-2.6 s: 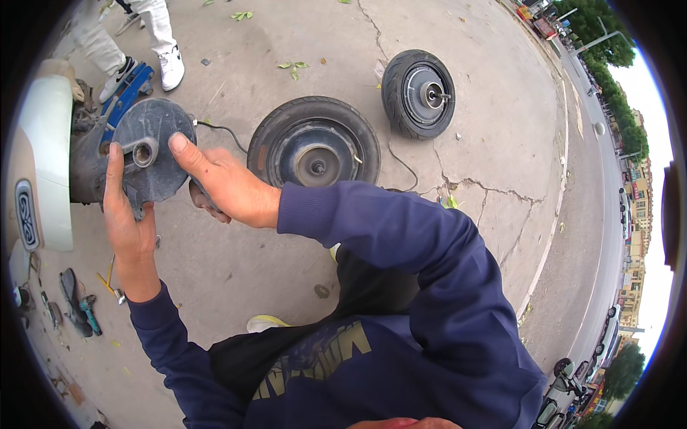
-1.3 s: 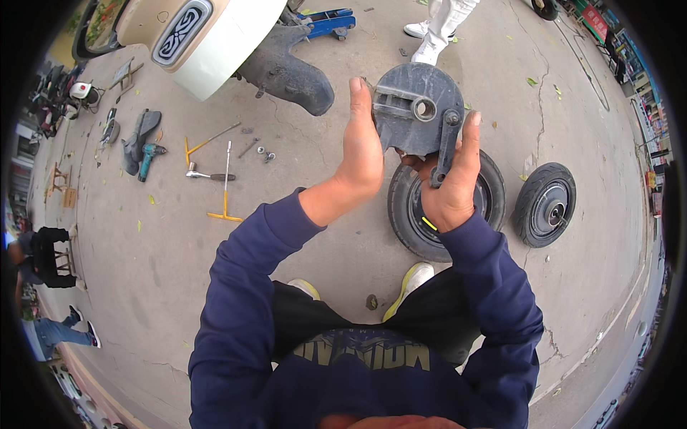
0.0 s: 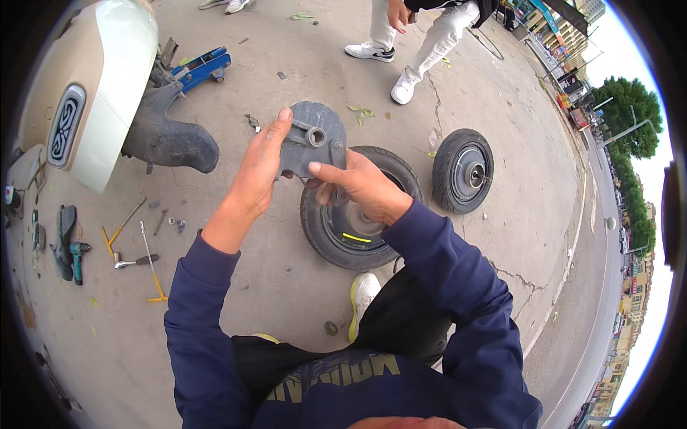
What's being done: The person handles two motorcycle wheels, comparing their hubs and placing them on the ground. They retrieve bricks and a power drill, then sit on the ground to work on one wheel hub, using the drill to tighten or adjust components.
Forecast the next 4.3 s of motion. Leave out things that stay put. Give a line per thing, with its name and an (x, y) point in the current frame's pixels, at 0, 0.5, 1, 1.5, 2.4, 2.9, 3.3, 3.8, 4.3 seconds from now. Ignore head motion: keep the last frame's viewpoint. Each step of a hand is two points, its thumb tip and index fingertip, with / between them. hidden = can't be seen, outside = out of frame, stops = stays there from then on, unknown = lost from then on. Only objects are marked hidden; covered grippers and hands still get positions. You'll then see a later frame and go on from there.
grey drum brake plate with lever: (311, 140) (314, 179) (295, 147) (302, 136) (278, 134) (279, 144) (278, 166) (279, 172) (279, 176)
left hand: (285, 111)/(301, 126) (323, 182)/(310, 161) (294, 138)/(290, 138) (293, 127)/(299, 127) (267, 126)/(268, 121) (279, 138)/(271, 137) (292, 166)/(273, 155) (290, 175)/(275, 162) (290, 179)/(272, 166)
right hand: (313, 162)/(311, 176) (439, 182)/(460, 183) (328, 210)/(346, 171) (324, 190)/(320, 148) (281, 215)/(288, 160) (300, 257)/(290, 232) (320, 319)/(313, 310) (324, 331)/(321, 326) (320, 329)/(317, 324)

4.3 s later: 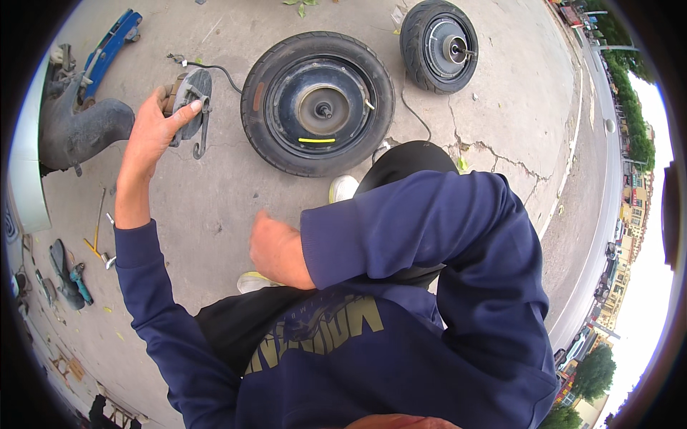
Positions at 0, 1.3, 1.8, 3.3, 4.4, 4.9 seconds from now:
grey drum brake plate with lever: (190, 104) (200, 129) (193, 146) (173, 172) (186, 156) (181, 161)
left hand: (197, 103)/(183, 96) (213, 136)/(193, 129) (200, 159)/(182, 145) (185, 186)/(175, 172) (190, 166)/(190, 160) (188, 173)/(185, 164)

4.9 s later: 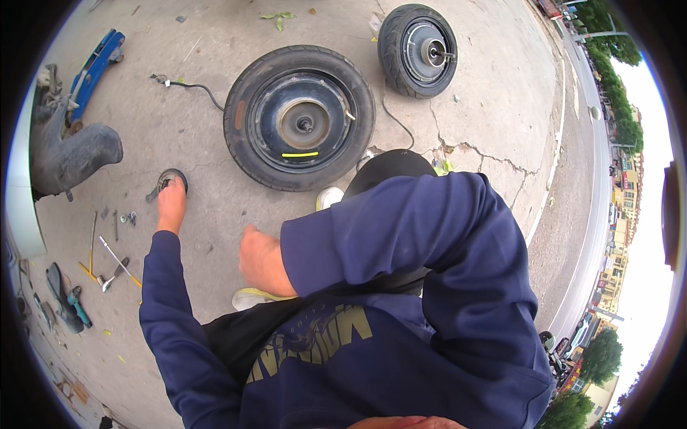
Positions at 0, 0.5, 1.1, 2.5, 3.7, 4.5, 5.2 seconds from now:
left hand: (179, 193)/(175, 184) (182, 187)/(171, 186) (194, 185)/(189, 182) (193, 185)/(193, 170) (279, 73)/(263, 54) (297, 75)/(290, 46) (299, 72)/(287, 43)
right hand: (277, 273)/(274, 266) (277, 268)/(274, 262) (285, 274)/(281, 268) (272, 271)/(271, 266) (327, 69)/(325, 50) (345, 80)/(326, 75) (367, 128)/(355, 112)

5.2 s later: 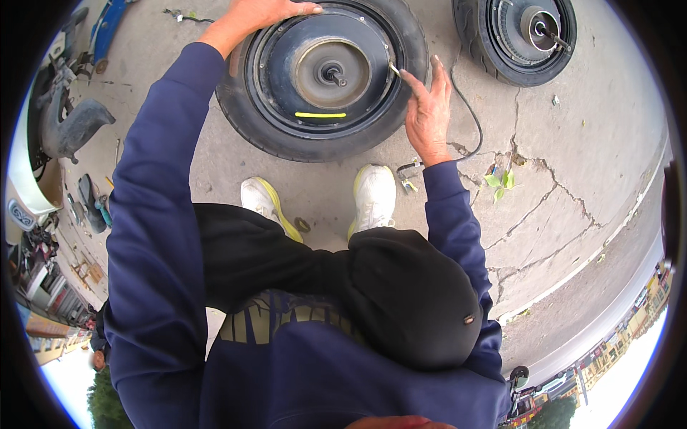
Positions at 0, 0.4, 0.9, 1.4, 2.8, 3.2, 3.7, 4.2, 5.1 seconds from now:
worn motor wheel with yellow stripe: (323, 66) (324, 67) (320, 71) (310, 71) (336, 61) (374, 69) stops
black motor wheel with silver drum: (516, 24) (516, 24) (516, 24) (516, 24) (518, 18) (509, 13) (507, 12) stops
left hand: (320, 7)/outside (321, 6)/outside (325, 4)/outside (326, 4)/outside outside outside stops
right hand: (415, 97)/(401, 72) (401, 112)/(391, 85) (361, 147)/(347, 122) (299, 146)/(291, 113) (450, 45)/(478, 31) (451, 65)/(460, 40) (538, 72)/(545, 60) (537, 74)/(540, 56) (475, 61)/(483, 41)

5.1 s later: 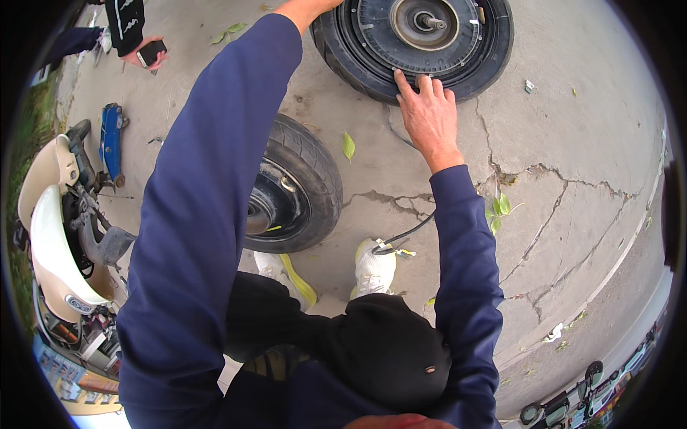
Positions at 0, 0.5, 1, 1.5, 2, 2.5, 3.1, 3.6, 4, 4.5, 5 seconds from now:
right hand: (403, 98)/(400, 71) (362, 71)/(366, 46) (359, 22)/outside outside (494, 12)/outside (497, 62)/(483, 36) (472, 93)/(463, 63) (412, 99)/(407, 73) (375, 75)/(378, 49) (366, 34)/(373, 4) outside

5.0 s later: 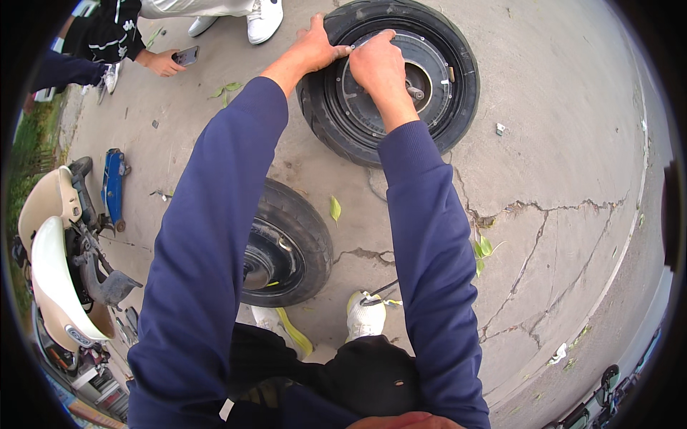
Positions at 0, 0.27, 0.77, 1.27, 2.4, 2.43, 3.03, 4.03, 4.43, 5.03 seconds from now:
worn motor wheel with yellow stripe: (273, 247) (273, 247) (273, 247) (239, 258) (258, 246) (257, 243) (259, 240) (252, 243) (249, 249) (251, 249)
left hand: (349, 53)/(317, 13) (346, 52)/(312, 15) (339, 53)/(322, 26) (233, 199)/(230, 165) (254, 171)/(248, 147) (254, 171)/(247, 146) (261, 165)/(250, 134) (253, 180)/(245, 151) (223, 207)/(218, 171) (226, 203)/(222, 168)
right hand: (355, 49)/(397, 33) (386, 36)/(383, 44) (413, 118)/(436, 94) (300, 223)/(274, 207) (330, 264)/(312, 245) (329, 265)/(312, 246) (276, 302)/(264, 282) (220, 256)/(209, 216) (391, 128)/(392, 84) (386, 135)/(382, 89)

